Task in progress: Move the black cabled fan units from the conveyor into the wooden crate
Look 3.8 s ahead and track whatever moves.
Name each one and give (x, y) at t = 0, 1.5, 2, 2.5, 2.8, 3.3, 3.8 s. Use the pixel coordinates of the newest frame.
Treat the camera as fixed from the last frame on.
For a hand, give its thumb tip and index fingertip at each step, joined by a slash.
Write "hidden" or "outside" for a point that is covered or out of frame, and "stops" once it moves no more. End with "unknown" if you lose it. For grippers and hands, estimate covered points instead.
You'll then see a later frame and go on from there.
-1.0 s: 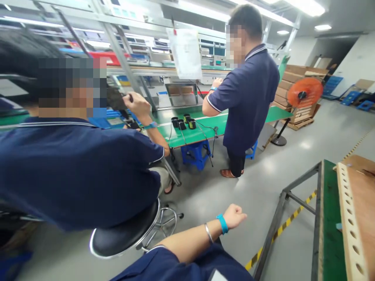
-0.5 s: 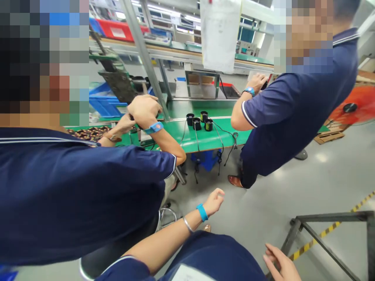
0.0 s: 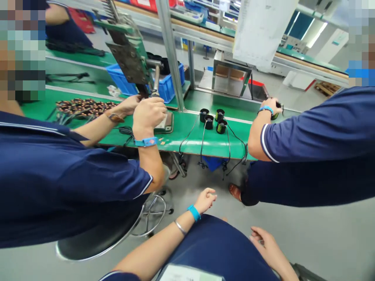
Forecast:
black cabled fan unit: (221, 126) (224, 136) (219, 132) stops
black cabled fan unit: (209, 122) (209, 122) (208, 122) (206, 135) (209, 140) (213, 144) (209, 145)
left hand: (218, 195)/(214, 193) (226, 142)/(223, 135) (209, 131)/(213, 121) (210, 138)/(206, 131) (211, 145)/(209, 138) (211, 152)/(207, 142) (213, 148)/(209, 142)
right hand: (251, 236)/(249, 229) (242, 116)/(243, 122) (221, 148)/(227, 158) (227, 161)/(228, 165) (230, 167)/(228, 178) stops

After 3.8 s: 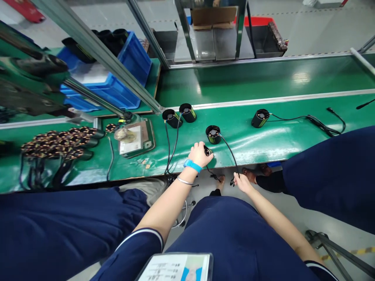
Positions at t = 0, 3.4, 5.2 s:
black cabled fan unit: (213, 134) (259, 182) hidden
black cabled fan unit: (206, 153) (260, 207) hidden
left hand: (212, 154)/(205, 146) (265, 228)/(263, 209) unknown
right hand: (235, 173)/(235, 182) (273, 247)/(271, 247) unknown

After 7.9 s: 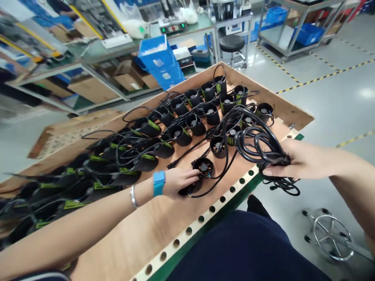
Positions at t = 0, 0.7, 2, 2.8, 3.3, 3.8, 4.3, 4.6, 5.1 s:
black cabled fan unit: (203, 167) (202, 167) (206, 159) (207, 160) (209, 156) (219, 148) stops
black cabled fan unit: (191, 184) (184, 177) (189, 179) (185, 173) (177, 170) (201, 162) (212, 148) (187, 168) (185, 175)
left hand: (185, 194)/(198, 179) (180, 188)/(193, 166) (202, 173)/(203, 146) (189, 178)/(186, 162) (215, 166)/(207, 143) (202, 166)/(200, 144) (217, 156)/(210, 139) (192, 175)/(188, 147) (187, 180)/(186, 163)

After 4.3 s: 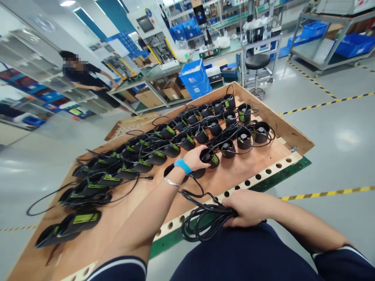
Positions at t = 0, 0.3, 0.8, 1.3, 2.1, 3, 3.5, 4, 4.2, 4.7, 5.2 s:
black cabled fan unit: (213, 159) (213, 159) (213, 159) (197, 167) (194, 166) stops
black cabled fan unit: (206, 157) (181, 170) (179, 176) (170, 176) stops
left hand: (211, 165)/(209, 149) (185, 177)/(188, 153) (182, 181)/(185, 166) (199, 177)/(198, 155) (210, 238)/(214, 211) (179, 191)/(195, 177) (131, 189)/(149, 179) (139, 140)/(133, 135) (130, 137)/(127, 134) (177, 157)/(179, 152) (174, 191)/(179, 161)
right hand: (226, 229)/(228, 217) (227, 226)/(229, 217) (220, 225)/(221, 220) (214, 230)/(216, 223) (195, 201)/(207, 203) (202, 202)/(192, 187) (167, 192)/(172, 182) (138, 166)/(154, 159) (178, 149)/(179, 145) (215, 133)/(221, 136) (219, 131)/(226, 130)

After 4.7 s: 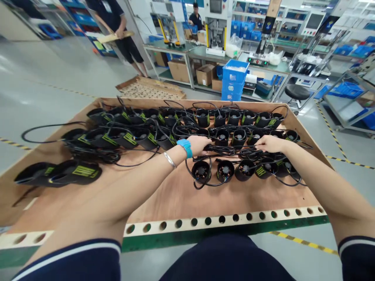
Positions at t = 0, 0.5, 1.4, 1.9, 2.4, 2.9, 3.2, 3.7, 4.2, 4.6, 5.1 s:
left hand: (207, 151)/(209, 146) (202, 190)/(214, 159) (208, 145)/(207, 151) (209, 152)/(208, 152) (177, 165)/(182, 166) outside/(199, 276) outside outside unknown
right hand: (256, 147)/(258, 152) (256, 146)/(260, 147) (225, 153)/(234, 160) (239, 153)/(236, 151) (237, 155)/(235, 147) (212, 157)/(208, 157) (199, 168)/(192, 152) unknown

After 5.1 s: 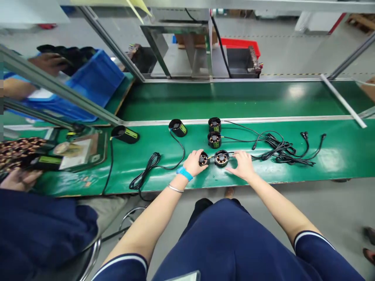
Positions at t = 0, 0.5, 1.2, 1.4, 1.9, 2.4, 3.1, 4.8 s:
black cabled fan unit: (221, 158) (219, 159) (215, 173) (215, 170) (216, 173) (218, 175) (217, 171) hidden
left hand: (206, 165)/(203, 151) (208, 162)/(204, 153) (215, 164)/(208, 150) (215, 171)/(207, 157) (219, 178)/(213, 165) (219, 181)/(213, 171) (214, 180)/(209, 170) unknown
right hand: (227, 167)/(233, 158) (216, 166)/(223, 158) (211, 187)/(215, 167) (236, 180)/(242, 159) (277, 163)/(268, 154) (288, 179)/(283, 168) (289, 164)/(292, 161) unknown

